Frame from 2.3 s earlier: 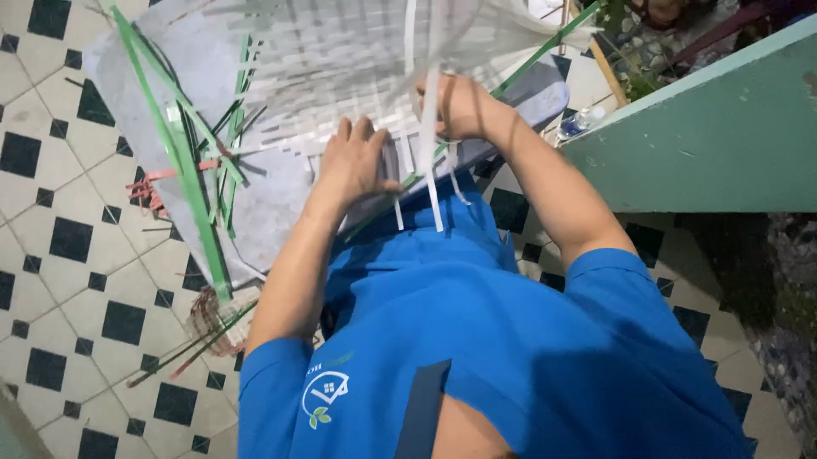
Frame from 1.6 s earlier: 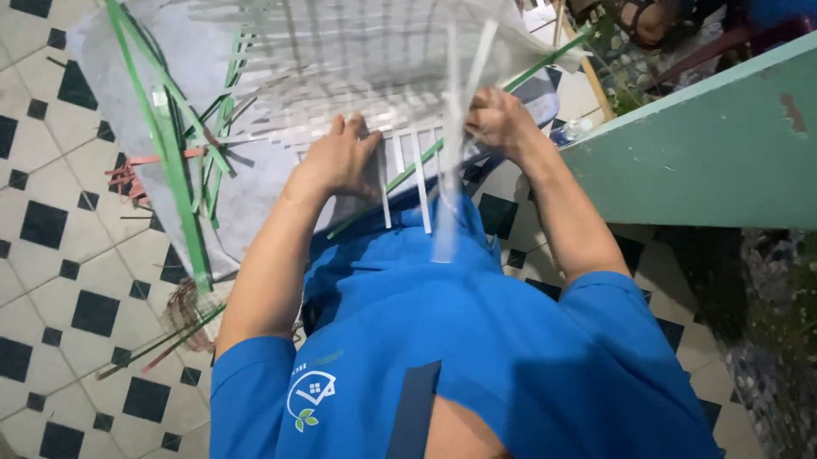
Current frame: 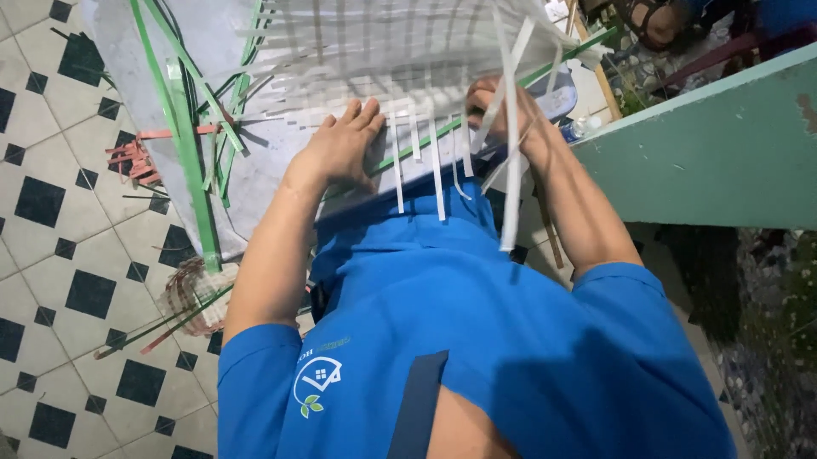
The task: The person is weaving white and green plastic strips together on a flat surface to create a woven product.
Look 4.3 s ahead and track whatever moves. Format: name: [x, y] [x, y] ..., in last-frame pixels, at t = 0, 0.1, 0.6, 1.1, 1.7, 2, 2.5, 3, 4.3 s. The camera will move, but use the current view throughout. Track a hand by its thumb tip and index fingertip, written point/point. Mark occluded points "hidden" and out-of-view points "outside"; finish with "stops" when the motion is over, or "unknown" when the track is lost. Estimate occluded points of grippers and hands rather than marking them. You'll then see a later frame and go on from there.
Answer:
long green plastic strip: [465, 120] [465, 121] [469, 118] [469, 121] [468, 122] [467, 123] [466, 125] [469, 125] [482, 123]
left hand: [370, 193]/[381, 114] [366, 187]/[382, 115] [381, 187]/[385, 117] [376, 178]/[375, 148] [376, 172]/[375, 164] [386, 184]/[387, 177] [382, 181]/[375, 178] [384, 182]/[380, 183] [381, 198]/[382, 156]

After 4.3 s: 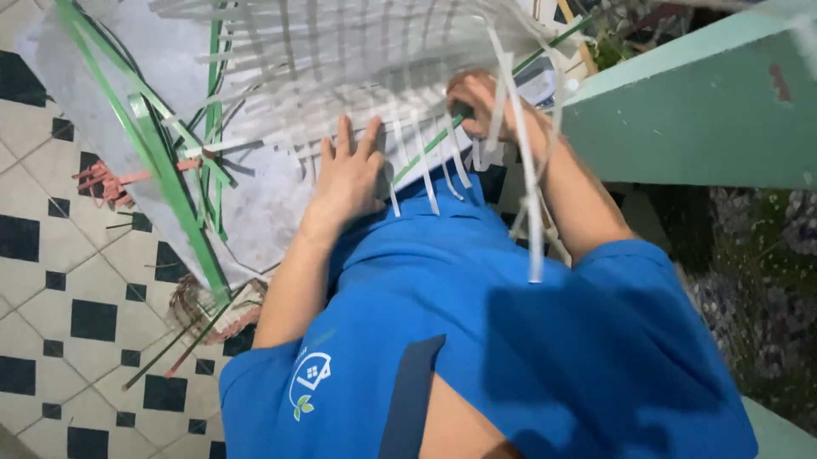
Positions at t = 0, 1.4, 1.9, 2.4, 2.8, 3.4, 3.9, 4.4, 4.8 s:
long green plastic strip: [466, 115] [456, 116] [457, 114] [451, 120] stops
left hand: [378, 207]/[373, 167] [372, 203]/[366, 187] [376, 199]/[367, 191] [378, 181]/[367, 169] [371, 183]/[364, 171] [364, 173]/[361, 160] [364, 161]/[361, 153] [369, 171]/[366, 156] [362, 159]/[361, 147]
right hand: [459, 116]/[454, 105] [456, 93]/[449, 101] [457, 117]/[451, 114] [451, 123]/[456, 116] stops

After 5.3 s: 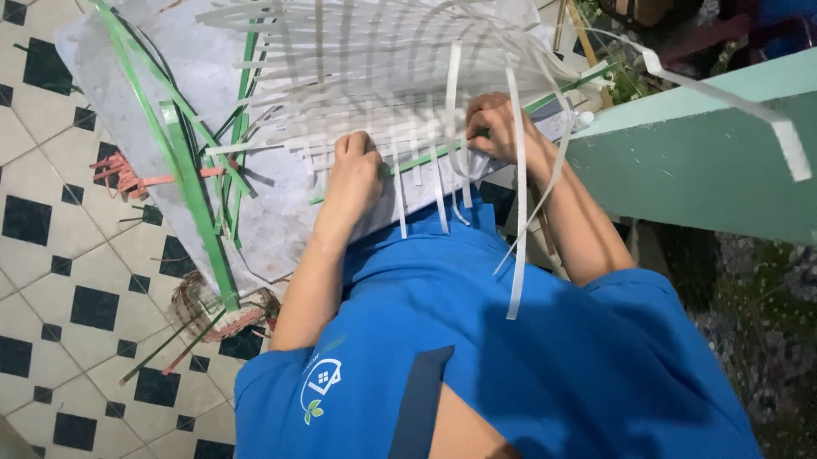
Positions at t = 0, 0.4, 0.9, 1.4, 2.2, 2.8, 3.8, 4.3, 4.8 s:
white woven strip mat: [387, 77] [389, 69] [388, 67] [389, 62] [388, 64] [376, 83] [361, 69] [374, 70] [374, 68]
long green plastic strip: [462, 143] [464, 143] [463, 143] [465, 139] [470, 134] [480, 118] [479, 95] [487, 91] [484, 75]
left hand: [371, 181]/[374, 169] [362, 196]/[365, 172] [353, 174]/[360, 158] [358, 186]/[360, 136] [307, 128]/[264, 94] [325, 170]/[325, 142] [377, 154]/[352, 131] [384, 155]/[355, 127] [393, 164]/[361, 135]
right hand: [463, 146]/[468, 139] [457, 148]/[473, 129] [454, 147]/[467, 131] [460, 145]/[467, 137] [461, 136]/[463, 132] [486, 107]/[492, 104] [559, 82]/[570, 71] [438, 185]/[433, 170] [415, 162]/[415, 171]

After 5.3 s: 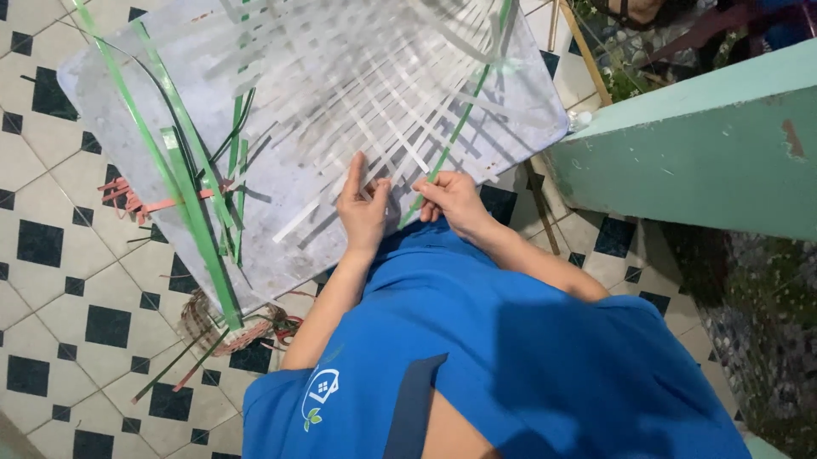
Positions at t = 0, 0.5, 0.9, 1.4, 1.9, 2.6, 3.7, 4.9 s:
white woven strip mat: [368, 87] [369, 88] [368, 87] [371, 86] [369, 89] [363, 88] [383, 69] [378, 68]
long green plastic strip: [476, 94] [479, 87] [479, 82] [481, 85] [483, 78] [480, 75] [481, 60] [484, 65]
left hand: [389, 181]/[357, 154] [391, 185]/[356, 155] [396, 189]/[352, 153] [389, 179]/[365, 153] [388, 180]/[370, 157] [405, 207]/[344, 161] [434, 155]/[421, 107] [429, 155]/[420, 108]
right hand: [420, 185]/[417, 190] [414, 181]/[412, 191] [410, 175]/[410, 187] [411, 172]/[414, 181] [409, 169]/[404, 164] [401, 171]/[398, 172] [456, 157]/[451, 148] [466, 147]/[477, 130]

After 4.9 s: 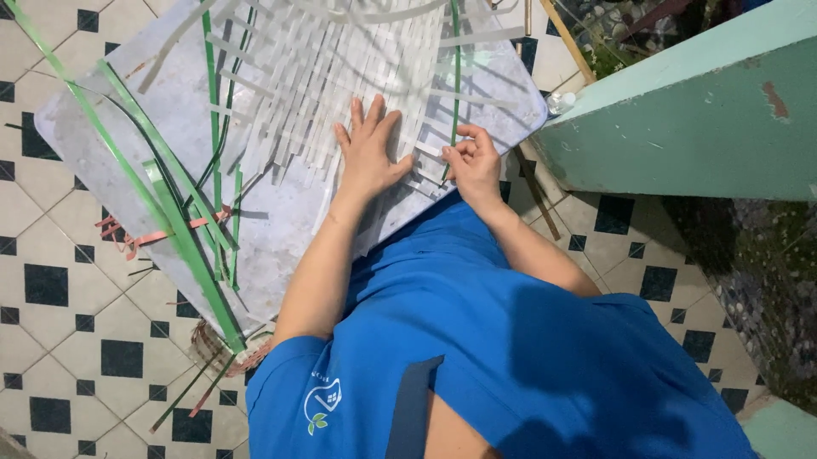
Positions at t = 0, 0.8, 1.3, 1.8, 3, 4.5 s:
right hand: [449, 147]/[458, 130] [452, 139]/[446, 136] [470, 138]/[466, 144] [465, 139]/[465, 129] [431, 138]/[432, 142] [423, 135]/[432, 146]

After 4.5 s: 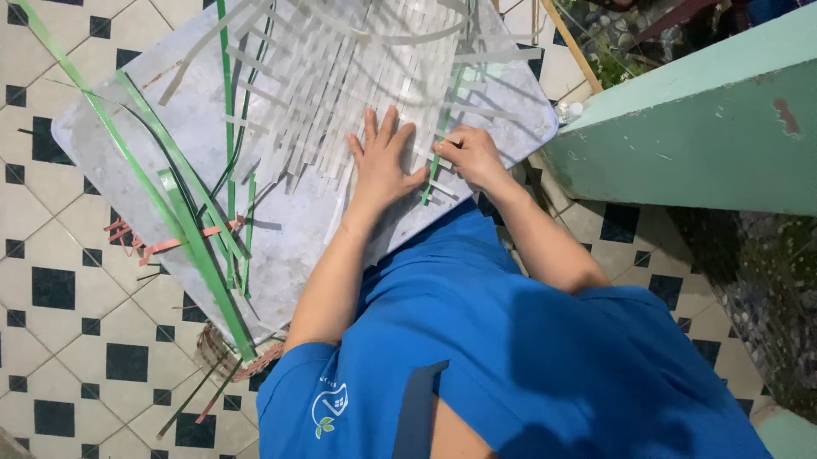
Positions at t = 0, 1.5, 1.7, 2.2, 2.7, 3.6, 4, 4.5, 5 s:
left hand: [427, 173]/[412, 127] [438, 172]/[417, 122] [435, 170]/[416, 124] [434, 168]/[417, 123] [433, 167]/[416, 123] [435, 168]/[418, 123] [442, 165]/[418, 123] [437, 158]/[440, 129] [432, 159]/[438, 133]
right hand: [435, 146]/[444, 157] [437, 154]/[437, 158] [447, 146]/[448, 141] [449, 141]/[449, 141] [453, 140]/[454, 118] [450, 136]/[448, 128] [441, 162]/[441, 140] [439, 151]/[447, 153] [442, 155]/[451, 155]

